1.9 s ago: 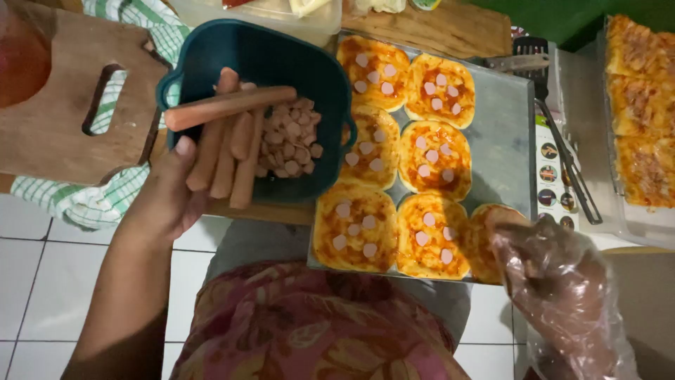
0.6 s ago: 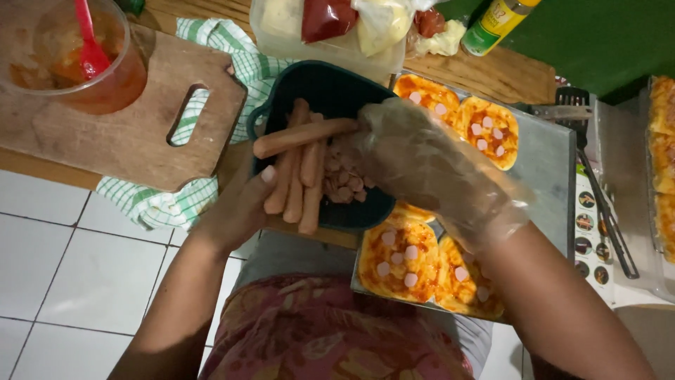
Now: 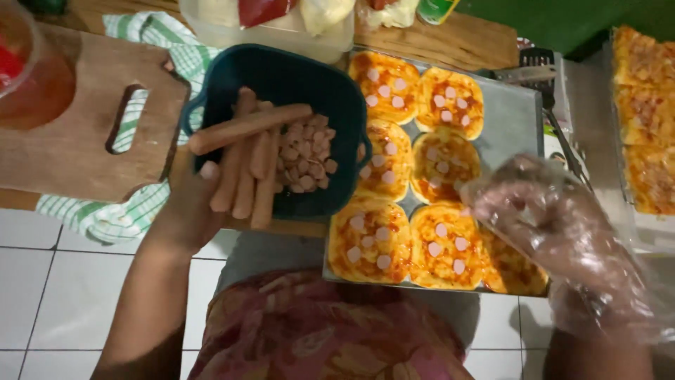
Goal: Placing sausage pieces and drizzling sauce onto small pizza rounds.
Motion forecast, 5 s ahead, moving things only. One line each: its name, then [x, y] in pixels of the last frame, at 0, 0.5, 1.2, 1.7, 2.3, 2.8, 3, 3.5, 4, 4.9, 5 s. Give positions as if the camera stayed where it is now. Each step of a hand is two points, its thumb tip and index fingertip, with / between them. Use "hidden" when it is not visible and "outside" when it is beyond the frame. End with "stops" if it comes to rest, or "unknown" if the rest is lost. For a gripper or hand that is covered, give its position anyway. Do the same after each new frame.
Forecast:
teal bowl of sausages: [278, 132] [277, 125] [279, 126] [276, 123] [279, 124] [279, 124] [278, 123] [277, 123] [273, 125] [263, 124] [265, 122]
pink sausage slice: [466, 210] [449, 259] [431, 259] stops
pink sausage slice: hidden hidden hidden hidden hidden hidden hidden hidden hidden [487, 187] [510, 213]
left hand: [208, 163]/[246, 99] [212, 149]/[246, 99] [212, 150]/[242, 101] [210, 149]/[235, 109] [204, 154]/[252, 105] [203, 147]/[250, 111] [202, 148]/[250, 105] [209, 148]/[247, 107] [196, 156]/[244, 107] [196, 158]/[227, 98] [196, 154]/[233, 95]
right hand: [479, 213]/[476, 204] [459, 260]/[461, 249] [460, 248]/[461, 236] [334, 147]/[335, 152] [297, 168]/[280, 150] [300, 162]/[289, 145] [292, 163]/[284, 152] [291, 126]/[285, 110] [309, 160]/[295, 137] [503, 192]/[507, 185] [522, 214]/[523, 206]

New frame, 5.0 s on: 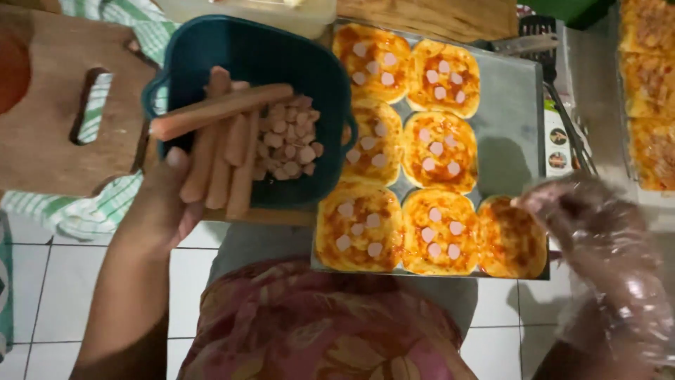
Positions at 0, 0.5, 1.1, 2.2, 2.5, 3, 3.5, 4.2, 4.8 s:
pink sausage slice: [516, 202] [499, 223] hidden hidden hidden hidden hidden [501, 230] [501, 230]
left hand: [176, 148]/[219, 83] [163, 151]/[214, 81] [183, 148]/[214, 90] [189, 139]/[216, 99] [179, 141]/[221, 95] [174, 148]/[215, 100] [173, 147]/[214, 86] [172, 153]/[215, 84] [171, 156]/[214, 84]
right hand: [528, 202]/[529, 194] [514, 221]/[513, 215] [336, 148]/[331, 133] [290, 115]/[292, 114] [296, 122]/[303, 134] [333, 136]/[322, 128] [398, 161]/[405, 136] [526, 225]/[536, 231] [476, 169]/[476, 177]

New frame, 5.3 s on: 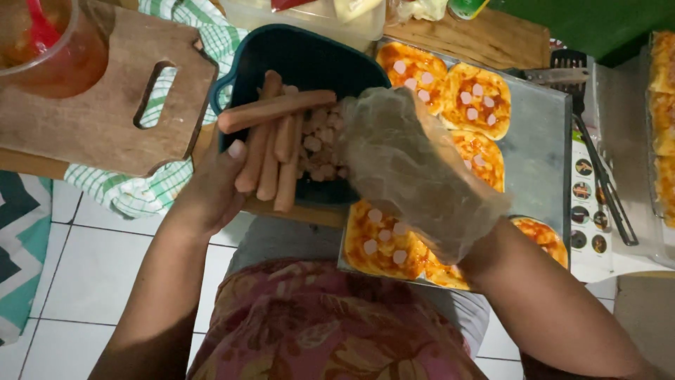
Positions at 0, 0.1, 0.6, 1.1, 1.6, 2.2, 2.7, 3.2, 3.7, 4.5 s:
pink sausage slice: hidden hidden hidden hidden [503, 221] [531, 268] [520, 265] stops
left hand: [237, 139]/[281, 101] [243, 137]/[281, 101] [247, 134]/[263, 90] [245, 138]/[262, 90] [241, 140]/[275, 90] [242, 136]/[276, 83] [242, 138]/[278, 82] [244, 138]/[263, 97] [243, 134]/[268, 92] [242, 135]/[259, 95]
right hand: [373, 147]/[360, 136] [373, 137]/[362, 136] [351, 153]/[349, 146] [345, 149]/[345, 147] [510, 232]/[506, 229] [540, 275]/[552, 275] [569, 269]/[574, 259] [353, 142]/[342, 135] [338, 139]/[333, 128] [344, 154]/[328, 136]

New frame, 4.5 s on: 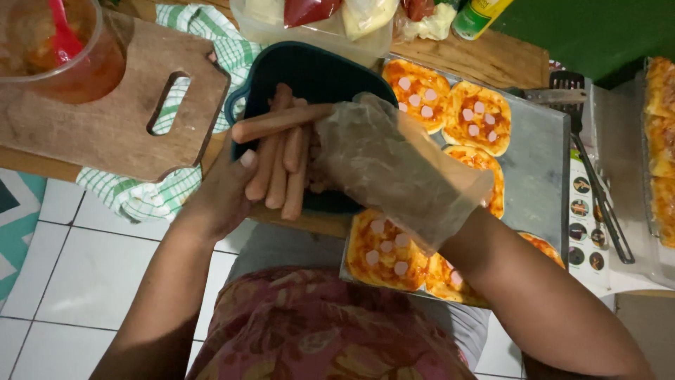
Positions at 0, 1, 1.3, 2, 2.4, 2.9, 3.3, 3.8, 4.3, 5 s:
pink sausage slice: hidden hidden [540, 231] [544, 288] hidden hidden hidden hidden hidden hidden
left hand: [255, 147]/[271, 109] [256, 150]/[285, 103] [255, 150]/[277, 100] [242, 144]/[278, 96] [244, 147]/[276, 99] [247, 151]/[282, 101] [246, 152]/[273, 100] [249, 150]/[272, 111] [249, 151]/[278, 108] [246, 152]/[277, 107]
right hand: [352, 167]/[337, 150] [367, 169]/[369, 170] [552, 238]/[552, 226] [551, 293]/[560, 287] [559, 289]/[563, 285] [535, 263]/[541, 252] [349, 161]/[330, 146] [318, 164]/[331, 148] [334, 128]/[340, 122] [314, 169]/[305, 164]

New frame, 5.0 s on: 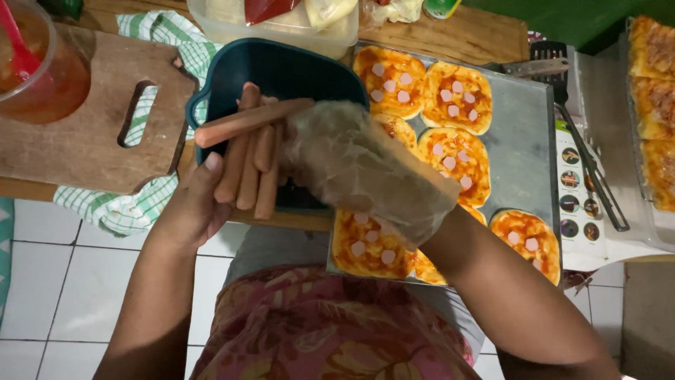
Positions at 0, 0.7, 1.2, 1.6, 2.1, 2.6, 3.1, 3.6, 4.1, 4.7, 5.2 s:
teal bowl of sausages: [282, 126] [281, 125] [282, 123] [278, 125] [274, 122] [274, 117] stops
pink sausage slice: hidden hidden hidden hidden [540, 232] [541, 244] [523, 243] [517, 246] [517, 248] [520, 249] hidden
left hand: [213, 154]/[250, 106] [216, 153]/[249, 106] [215, 150]/[252, 102] [212, 151]/[246, 94] [205, 146]/[244, 94] [202, 145]/[244, 93] [202, 149]/[244, 95] [201, 146]/[243, 95] [200, 142]/[250, 106] [204, 143]/[248, 100] [204, 144]/[246, 99]
right hand: [291, 165]/[282, 160] [290, 161]/[285, 158] [295, 174]/[288, 171] [391, 169]/[395, 158] [557, 236]/[543, 225] [545, 250]/[554, 246] [527, 247]/[547, 245] [548, 259]/[553, 255] [569, 252]/[569, 251] [562, 271]/[564, 269] [547, 275]/[542, 272]

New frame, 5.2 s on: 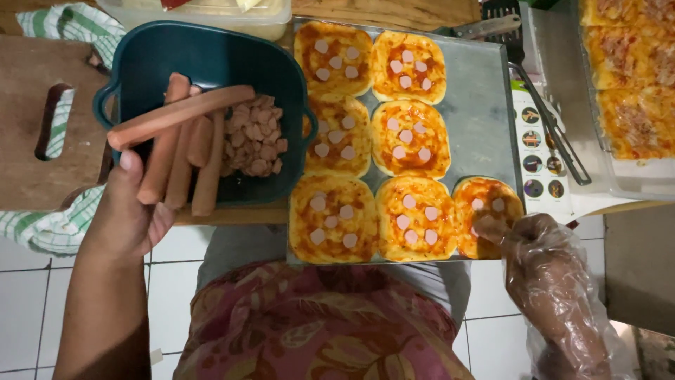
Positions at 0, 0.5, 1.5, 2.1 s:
right hand: [514, 243]/[510, 241] [511, 218]/[515, 221] [532, 231]/[532, 231] [537, 238]/[538, 240]

